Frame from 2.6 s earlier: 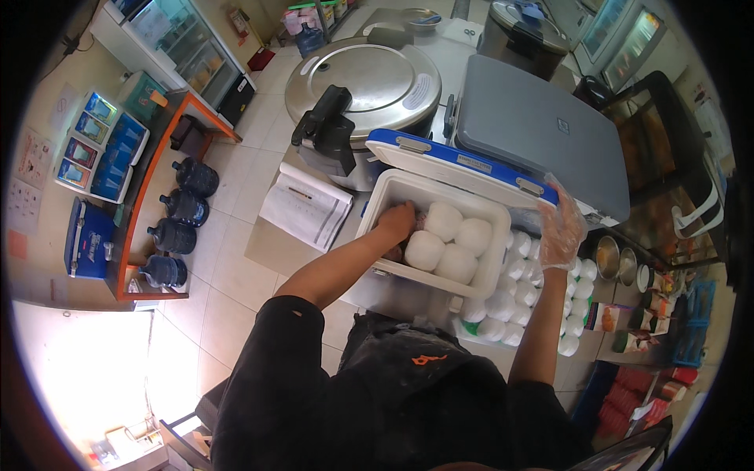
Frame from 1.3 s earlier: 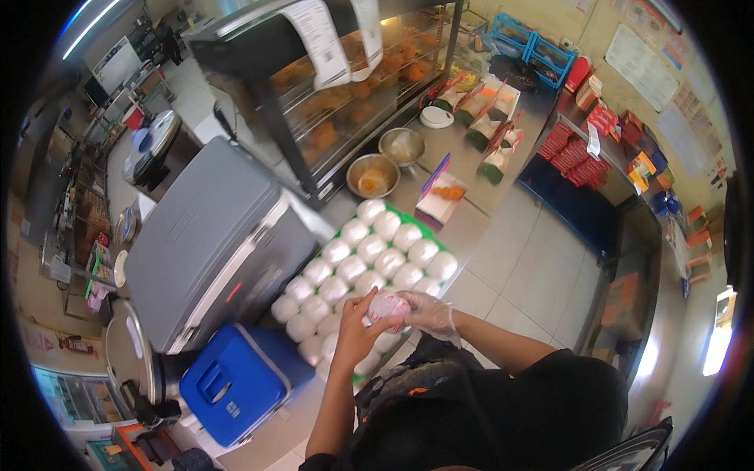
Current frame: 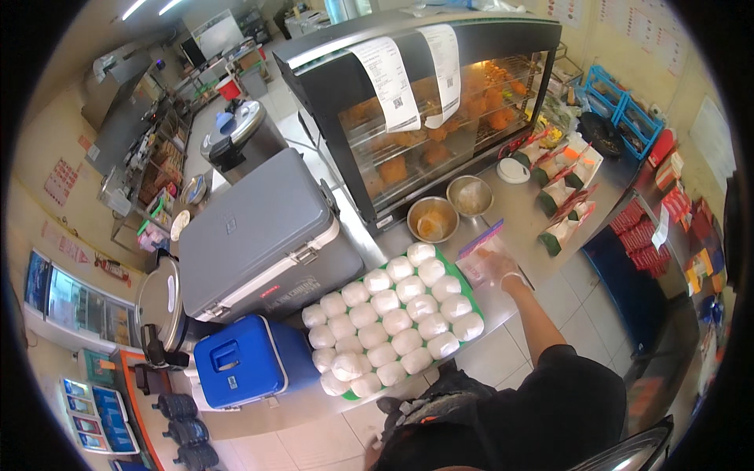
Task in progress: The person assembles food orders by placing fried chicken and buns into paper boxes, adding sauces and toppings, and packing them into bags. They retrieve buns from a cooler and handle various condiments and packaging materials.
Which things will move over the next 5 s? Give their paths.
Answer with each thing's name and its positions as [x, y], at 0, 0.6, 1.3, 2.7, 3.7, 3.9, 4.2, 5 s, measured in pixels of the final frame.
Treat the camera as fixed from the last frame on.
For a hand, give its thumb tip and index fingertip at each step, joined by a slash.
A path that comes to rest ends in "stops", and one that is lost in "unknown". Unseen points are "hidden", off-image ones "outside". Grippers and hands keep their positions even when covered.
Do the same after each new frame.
paper food box with purple flap: [482, 258] [458, 288] hidden hidden hidden hidden hidden hidden
left hand: [383, 430]/[382, 428] [346, 449]/[346, 447] outside [144, 300]/[147, 301] [154, 192]/[156, 194] [159, 201]/[161, 202] [162, 188]/[163, 189] [166, 162]/[168, 164]
right hand: [480, 265]/[483, 260] [334, 435]/[337, 430] [204, 443]/[211, 441] [179, 279]/[183, 282] [183, 182]/[184, 183] [186, 157]/[188, 158] [175, 139]/[177, 140] [160, 132]/[164, 131]

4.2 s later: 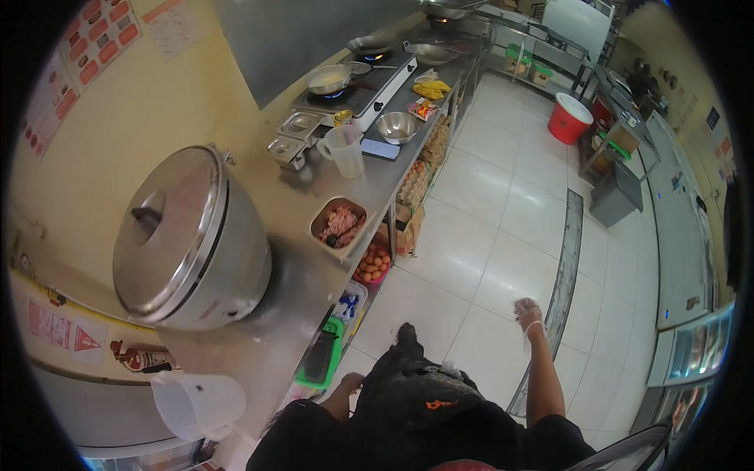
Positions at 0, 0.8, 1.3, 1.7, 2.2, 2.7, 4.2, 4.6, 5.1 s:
wire mesh strainer: [357, 68] [357, 68] [357, 68] [357, 69] [354, 29] [330, 57] [362, 59] [365, 72] [366, 68]
left hand: [365, 383]/[366, 381] [427, 258]/[426, 263] [426, 227]/[425, 229] [449, 226]/[447, 230] [444, 213]/[442, 217] [446, 227]/[444, 231] [421, 187]/[423, 196] [443, 167]/[442, 169] [437, 120]/[416, 109]
right hand: [514, 307]/[513, 309] [481, 132]/[488, 141] [388, 75]/[387, 72] [385, 78]/[385, 81] [380, 45]/[375, 48] [347, 45]/[346, 48] [388, 68]/[385, 74] [391, 87]/[387, 83] [400, 85]/[390, 78]

